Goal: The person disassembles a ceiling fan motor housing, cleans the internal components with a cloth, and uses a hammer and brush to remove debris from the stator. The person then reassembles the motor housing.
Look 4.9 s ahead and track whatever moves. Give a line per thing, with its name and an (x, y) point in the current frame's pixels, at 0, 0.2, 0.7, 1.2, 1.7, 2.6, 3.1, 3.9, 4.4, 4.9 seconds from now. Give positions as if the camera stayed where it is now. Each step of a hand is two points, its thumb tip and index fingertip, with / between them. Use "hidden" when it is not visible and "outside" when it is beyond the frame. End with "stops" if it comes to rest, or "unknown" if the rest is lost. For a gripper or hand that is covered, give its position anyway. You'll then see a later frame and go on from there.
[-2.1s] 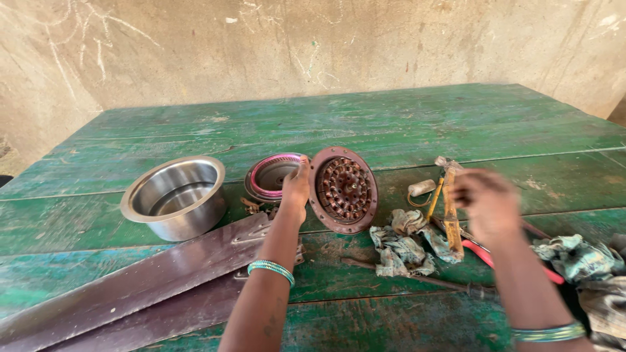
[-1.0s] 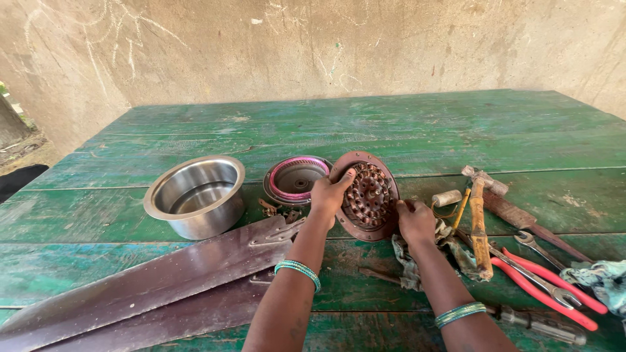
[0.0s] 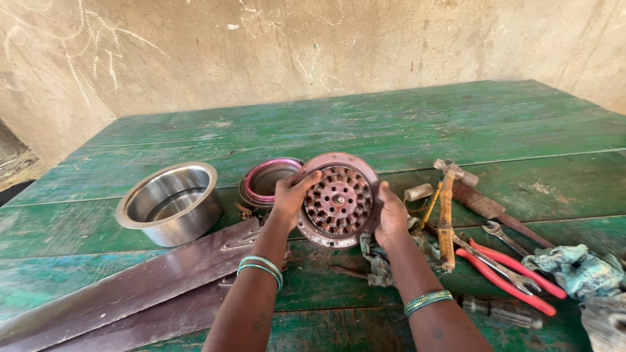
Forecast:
maroon fan motor housing half with copper stator and shaft: (338, 199) (341, 187) (373, 192) (384, 192) (395, 185) (401, 182) (395, 185) (390, 179) (369, 187) (344, 185)
fan motor housing half with pink rotor ring: (270, 183) (270, 183) (270, 183) (270, 183) (281, 183) (291, 180) (329, 203) (338, 208) stops
left hand: (317, 174)/(318, 177) (320, 159)/(321, 160) (356, 157)/(355, 161) (375, 156)/(367, 156) (264, 193)/(249, 187) (274, 175)/(255, 177) (311, 191)/(295, 190) (324, 211)/(301, 206) (304, 211)/(299, 204) (301, 211)/(299, 202)
right hand: (384, 184)/(375, 188) (403, 185)/(375, 182) (380, 174)/(361, 170) (391, 169)/(371, 161) (401, 161)/(382, 149) (409, 162)/(390, 149) (410, 167)/(393, 155) (416, 173)/(401, 159) (385, 167)/(394, 160) (351, 161)/(359, 149)

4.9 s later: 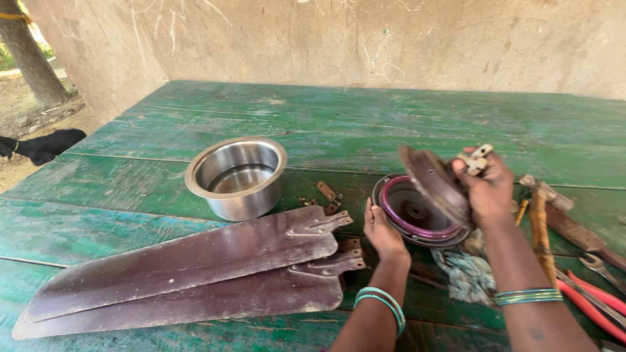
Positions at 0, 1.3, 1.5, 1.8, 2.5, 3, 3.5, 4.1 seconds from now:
maroon fan motor housing half with copper stator and shaft: (438, 188) (425, 189) (427, 189) (427, 195) (423, 201) (423, 204) (418, 205) (417, 203)
fan motor housing half with pink rotor ring: (419, 211) (399, 213) (401, 212) (406, 218) (408, 227) (414, 235) (413, 235) (406, 232)
left hand: (375, 207)/(370, 196) (378, 194)/(369, 190) (388, 195)/(371, 191) (392, 203)/(375, 190) (378, 195)/(376, 184) (373, 197)/(379, 184) (372, 196)/(378, 186) (369, 195)/(383, 181)
right hand: (454, 163)/(464, 150) (428, 168)/(427, 154) (425, 164)/(422, 153) (427, 174)/(427, 158) (429, 181)/(431, 165) (427, 188)/(431, 169) (425, 154)/(425, 162) (438, 154)/(441, 169)

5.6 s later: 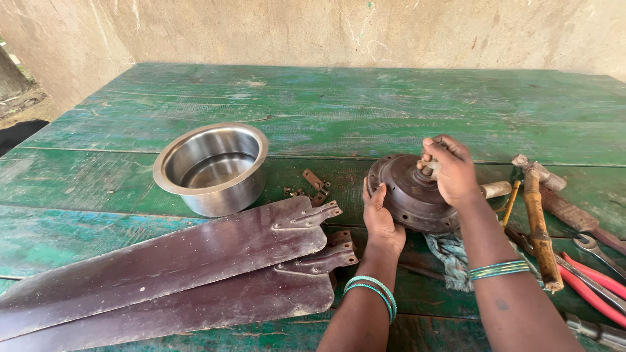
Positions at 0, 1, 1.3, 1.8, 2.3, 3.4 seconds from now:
left hand: (380, 182)/(372, 172) (387, 197)/(374, 172) (365, 188)/(377, 170) (360, 187)/(376, 172) (364, 185)/(375, 169) (364, 183)/(374, 167)
right hand: (429, 140)/(426, 148) (426, 163)/(429, 168) (423, 149)/(431, 146) (393, 196)/(436, 167) (411, 175)/(427, 173) (418, 176)/(437, 159)

